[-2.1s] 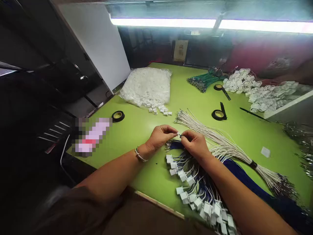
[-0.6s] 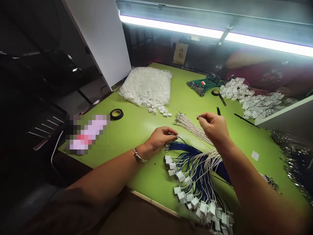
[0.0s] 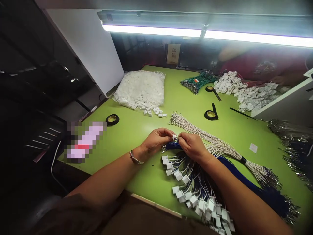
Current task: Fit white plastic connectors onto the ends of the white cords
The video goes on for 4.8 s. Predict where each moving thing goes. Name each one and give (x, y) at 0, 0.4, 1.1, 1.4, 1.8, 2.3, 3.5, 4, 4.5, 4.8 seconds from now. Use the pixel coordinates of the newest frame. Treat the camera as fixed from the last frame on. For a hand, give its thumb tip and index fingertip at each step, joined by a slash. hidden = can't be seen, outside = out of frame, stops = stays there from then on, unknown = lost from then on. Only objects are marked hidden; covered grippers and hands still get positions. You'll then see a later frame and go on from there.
white plastic connector: (175, 138) (177, 140) (177, 139) (193, 169) (186, 175) stops
white plastic connector: hidden hidden hidden hidden hidden (153, 114) (172, 137) (173, 140) (175, 138) (172, 138)
white cord: (178, 138) (179, 141) (179, 141) (195, 161) hidden hidden hidden hidden hidden hidden
blue cord: hidden hidden hidden hidden hidden (174, 136) (175, 139) (175, 141) (177, 140) (179, 143)
left hand: (175, 138)/(172, 137) (174, 142)/(177, 143) (176, 141)/(177, 142) (185, 169)/(192, 178) (163, 127)/(166, 126) (154, 117)/(157, 117) (174, 133)/(173, 137) stops
right hand: (180, 139)/(180, 144) (181, 141)/(182, 147) (180, 142)/(179, 146) (182, 137)/(179, 138) (170, 142)/(170, 144) (176, 138)/(175, 141) (177, 140)/(176, 144) (177, 141)/(176, 145) (179, 137)/(178, 139) (192, 128)/(192, 130)

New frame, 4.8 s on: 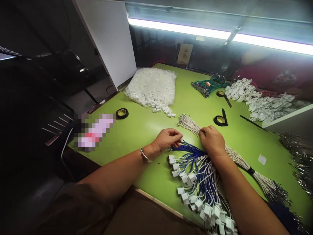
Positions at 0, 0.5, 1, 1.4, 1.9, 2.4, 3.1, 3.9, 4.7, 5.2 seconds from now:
white cord: (201, 131) (215, 127) (183, 132) (179, 136) (186, 139) (185, 140) (185, 144) hidden hidden hidden
left hand: (184, 136)/(181, 138) (185, 135)/(181, 138) (185, 135)/(181, 138) (185, 137)/(181, 138) (184, 135)/(183, 136) (185, 136)/(183, 138) (188, 140)/(184, 141) (164, 110)/(162, 106) (157, 90)/(148, 85) (159, 96)/(153, 95)
right hand: (201, 132)/(200, 133) (214, 127)/(213, 129) (183, 133)/(180, 136) (179, 138)/(178, 137) (189, 139)/(187, 141) (189, 141)/(186, 144) (186, 142)/(185, 145) (179, 142)/(180, 143) (178, 144)/(177, 144) (179, 145)/(178, 145)

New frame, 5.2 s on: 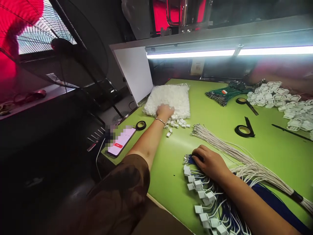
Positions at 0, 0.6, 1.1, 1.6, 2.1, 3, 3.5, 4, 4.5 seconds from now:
white plastic connector: hidden hidden hidden hidden (180, 141) (197, 146) (198, 149) (198, 150) (200, 152)
blue cord: hidden hidden hidden hidden (193, 151) (202, 148) (201, 150) (200, 152) (201, 154)
left hand: (173, 107)/(168, 107) (171, 111)/(174, 109) (151, 106)/(150, 107) (156, 113)/(155, 112) (180, 142)/(179, 143) (198, 147)/(196, 144) (199, 149)/(197, 146) (198, 150)/(199, 149) (197, 152)/(200, 151)
right hand: (195, 156)/(194, 156) (194, 156)/(193, 157) (193, 157)/(193, 157) (193, 157)/(192, 156) (197, 152)/(196, 154) (204, 148)/(203, 152) (204, 152)/(203, 156) stops

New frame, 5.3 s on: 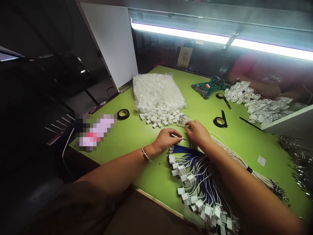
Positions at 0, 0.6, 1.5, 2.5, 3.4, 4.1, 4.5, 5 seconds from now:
white plastic connector: (181, 138) (183, 137) (185, 139) (192, 145) (205, 177) stops
white plastic connector: hidden hidden hidden hidden (168, 122) (183, 136) (182, 138) (183, 140)
white cord: (186, 126) (189, 131) (188, 140) (195, 145) hidden hidden hidden hidden
left hand: (183, 139)/(182, 138) (185, 139)/(183, 136) (186, 140)/(184, 137) (193, 148)/(194, 149) (168, 124)/(169, 123) (183, 135)/(183, 134) (185, 135)/(182, 136) (186, 137)/(183, 138)
right hand: (187, 129)/(185, 127) (190, 134)/(188, 135) (190, 141)/(190, 146) (195, 141)/(192, 144) (185, 139)/(184, 141) (188, 139)/(186, 142) (188, 141)/(185, 143) (187, 142)/(185, 145)

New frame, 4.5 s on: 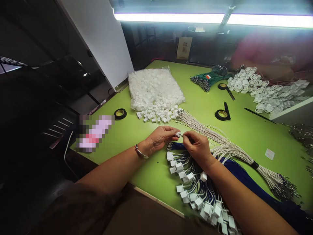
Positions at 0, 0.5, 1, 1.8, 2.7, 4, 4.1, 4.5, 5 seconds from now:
white plastic connector: (178, 134) (180, 137) (179, 136) (185, 154) (179, 134) (184, 138) (183, 137) (183, 137) (184, 140)
white cord: hidden hidden hidden (182, 128) (184, 132) (186, 138) (186, 138) (186, 136) (186, 139)
left hand: (181, 132)/(179, 133) (183, 133)/(180, 135) (182, 133)/(180, 135) (190, 151)/(190, 152) (181, 130)/(180, 132) (186, 135)/(184, 137) (186, 133)/(183, 136) (185, 133)/(184, 135) (188, 134)/(185, 137)
right hand: (185, 137)/(182, 139) (184, 138)/(182, 142) (184, 134)/(182, 136) (183, 128)/(183, 130) (187, 133)/(185, 135) (189, 139)/(188, 143) stops

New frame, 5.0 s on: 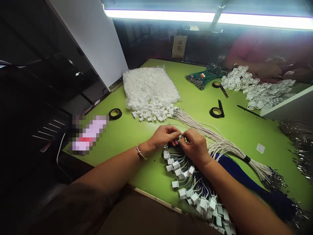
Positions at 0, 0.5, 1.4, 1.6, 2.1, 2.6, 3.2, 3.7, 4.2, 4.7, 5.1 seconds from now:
white plastic connector: (179, 138) (181, 138) (194, 170) (194, 170) (194, 170) (194, 170) (194, 170) (194, 170) hidden hidden hidden
white plastic connector: hidden hidden hidden hidden (163, 117) (175, 130) (176, 133) (178, 134) (179, 136) (199, 175) (197, 174)
blue cord: hidden hidden hidden (173, 136) (174, 134) (181, 133) (179, 135) (180, 136) (182, 138) hidden hidden
left hand: (183, 133)/(180, 135) (183, 135)/(181, 136) (191, 162)/(189, 157) (161, 118)/(162, 120) (163, 122)/(166, 122) (175, 129)/(175, 127) (176, 131)/(176, 130) (182, 132)/(178, 132) (181, 134)/(179, 135) (194, 174)/(198, 178) (192, 171)/(196, 175)
right hand: (184, 136)/(183, 140) (186, 139)/(184, 142) (173, 141)/(173, 143) (175, 137)/(175, 139) (176, 136)/(174, 137) (183, 135)/(181, 138) (182, 137)/(180, 141) (181, 136)/(179, 140) (185, 135)/(183, 139) (188, 142)/(187, 143) (196, 141)/(195, 141)

